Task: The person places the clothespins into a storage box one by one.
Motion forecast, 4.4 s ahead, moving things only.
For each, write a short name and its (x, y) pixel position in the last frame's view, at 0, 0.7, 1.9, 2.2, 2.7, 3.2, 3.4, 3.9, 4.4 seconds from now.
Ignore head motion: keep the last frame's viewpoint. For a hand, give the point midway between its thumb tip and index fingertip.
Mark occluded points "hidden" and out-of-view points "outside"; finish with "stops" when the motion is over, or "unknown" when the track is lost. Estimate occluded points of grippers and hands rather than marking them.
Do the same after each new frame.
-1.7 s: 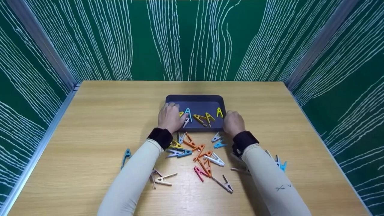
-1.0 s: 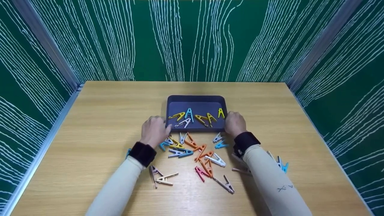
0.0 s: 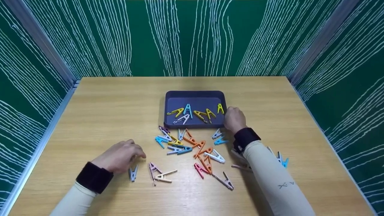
pale blue clothespin: (133, 173) (136, 173) (166, 126) (170, 117) (173, 108) (176, 106) (175, 103) stops
left hand: (147, 158) (144, 169) (172, 129) (178, 118) (180, 109) (183, 101) (181, 103) (172, 112) (161, 125)

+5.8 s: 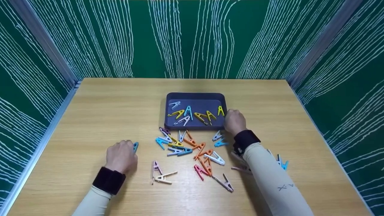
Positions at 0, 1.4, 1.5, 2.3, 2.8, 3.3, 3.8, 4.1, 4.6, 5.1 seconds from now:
dark teal clothespin: (135, 148) (178, 109) stops
left hand: (137, 152) (182, 115) (183, 113) (175, 116) stops
right hand: (236, 117) (237, 117) (237, 118) (237, 116) (237, 117) (237, 117) (233, 128) (233, 138) (234, 140) (235, 137)

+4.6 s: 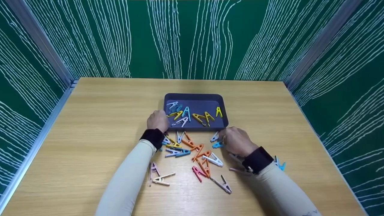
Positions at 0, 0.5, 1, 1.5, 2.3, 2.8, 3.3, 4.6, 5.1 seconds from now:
bright blue clothespin: (217, 145) (218, 140) (218, 115) (212, 113) stops
pale blue clothespin: (214, 138) (214, 138) (214, 138) (214, 138) (214, 138) (215, 138) (216, 138) (215, 111) (215, 111)
right hand: (232, 141) (233, 138) (228, 118) (226, 111) (232, 120) (225, 135) (231, 137) (227, 109) (231, 113)

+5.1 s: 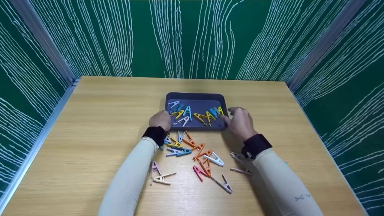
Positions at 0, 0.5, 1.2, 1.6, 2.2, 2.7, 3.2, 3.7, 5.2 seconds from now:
pale lavender clothespin: (237, 157) (237, 157) (236, 156) (238, 152) (234, 144) (216, 118) (209, 113) (205, 113) (205, 113)
right hand: (233, 112) (243, 130) (248, 157) (252, 156) (246, 148) (226, 121) (220, 113) (223, 113) (278, 150)

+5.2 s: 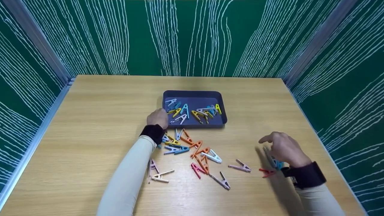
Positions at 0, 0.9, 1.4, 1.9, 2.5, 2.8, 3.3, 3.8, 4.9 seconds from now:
large pale blue clothespin: (271, 159) (269, 161) (259, 150) (252, 143) (226, 121) (216, 113) (200, 114) stops
right hand: (275, 146) (279, 158) (271, 151) (264, 144) (236, 125) (227, 116) (219, 104) (225, 111) (269, 137)

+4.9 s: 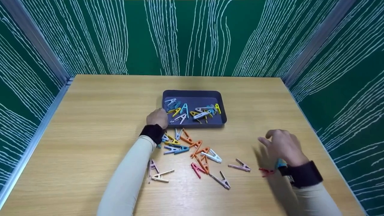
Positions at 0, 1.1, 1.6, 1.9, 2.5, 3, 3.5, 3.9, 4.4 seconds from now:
bright blue clothespin: (280, 164) (278, 163) (261, 146) (241, 132) (217, 112) (214, 122) stops
right hand: (269, 137) (288, 159) (270, 147) (252, 132) (228, 113) (224, 112) (236, 124) (254, 142) (271, 166)

